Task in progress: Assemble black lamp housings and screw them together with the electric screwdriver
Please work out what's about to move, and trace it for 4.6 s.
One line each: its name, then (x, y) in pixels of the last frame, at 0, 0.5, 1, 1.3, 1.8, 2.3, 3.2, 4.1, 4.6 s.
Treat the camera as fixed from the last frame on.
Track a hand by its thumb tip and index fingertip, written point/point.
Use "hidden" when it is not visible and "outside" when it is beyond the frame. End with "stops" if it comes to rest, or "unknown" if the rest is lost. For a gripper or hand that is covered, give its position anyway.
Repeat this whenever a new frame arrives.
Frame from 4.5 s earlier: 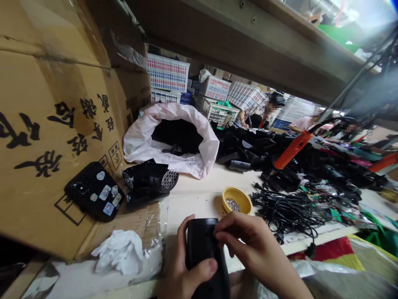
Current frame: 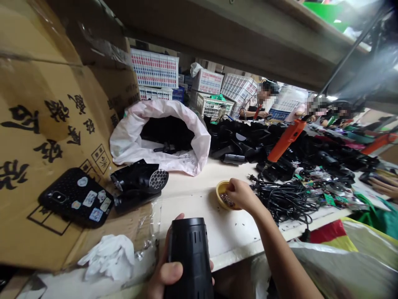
black cylindrical lamp housing: (190, 257) (189, 256) (189, 252) (190, 252) (191, 252) (191, 251) (191, 253) (190, 251) (186, 249)
left hand: (181, 262)/(177, 223) (184, 248)/(181, 224) (189, 243)/(184, 223) (189, 243)/(185, 223) (189, 243)/(185, 223) (189, 243)/(185, 223) (187, 246)/(193, 232) (189, 243)/(193, 231) (188, 246)/(191, 230)
right hand: (226, 190)/(228, 193) (198, 258)/(203, 267) (205, 270)/(208, 274) (206, 264)/(206, 262) (207, 262)/(208, 268) (217, 223)/(220, 226) (232, 197)/(235, 199) (192, 265)/(207, 269) (181, 277)/(197, 276)

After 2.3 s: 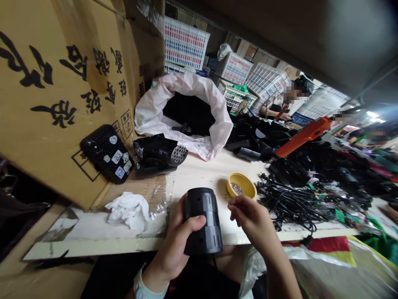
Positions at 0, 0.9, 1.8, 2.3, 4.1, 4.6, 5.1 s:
left hand: (203, 213)/(198, 197) (200, 215)/(204, 207) stops
right hand: (228, 205)/(229, 208) (245, 186)/(247, 189) (208, 230)/(220, 238) (194, 238)/(210, 241) (236, 181)/(235, 186) (233, 180)/(235, 181) (239, 197)/(239, 204)

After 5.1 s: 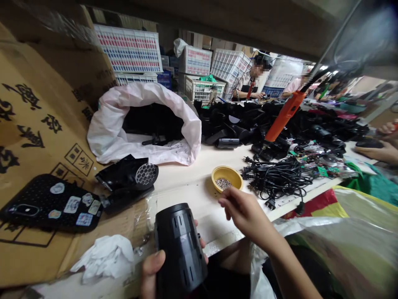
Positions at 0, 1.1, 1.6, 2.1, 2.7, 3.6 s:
black cylindrical lamp housing: (180, 248) (174, 247) hidden hidden (187, 252) (183, 258)
orange electric screwdriver: (284, 116) (284, 116) (288, 106) hidden hidden hidden
left hand: (163, 249)/(186, 219) (157, 249)/(176, 221) unknown
right hand: (222, 197)/(224, 204) (189, 274)/(198, 235) (269, 110)/(273, 109) (275, 168)/(266, 155) (191, 188)/(198, 180) (197, 198)/(197, 179)

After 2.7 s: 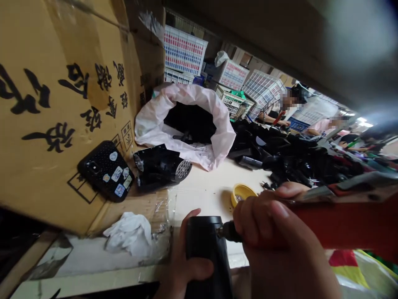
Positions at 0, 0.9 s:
left hand: (208, 266)/(195, 213) (209, 252)/(210, 228)
right hand: (268, 201)/(281, 197) (273, 213)/(284, 196)

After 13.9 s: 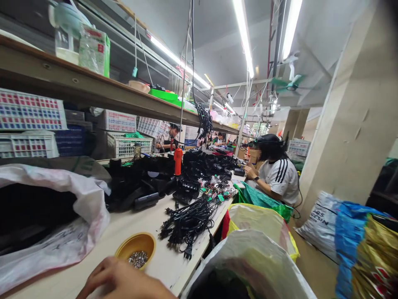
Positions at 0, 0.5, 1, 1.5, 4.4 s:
orange electric screwdriver: (178, 162) (178, 162) (178, 162) (178, 162) (161, 186)

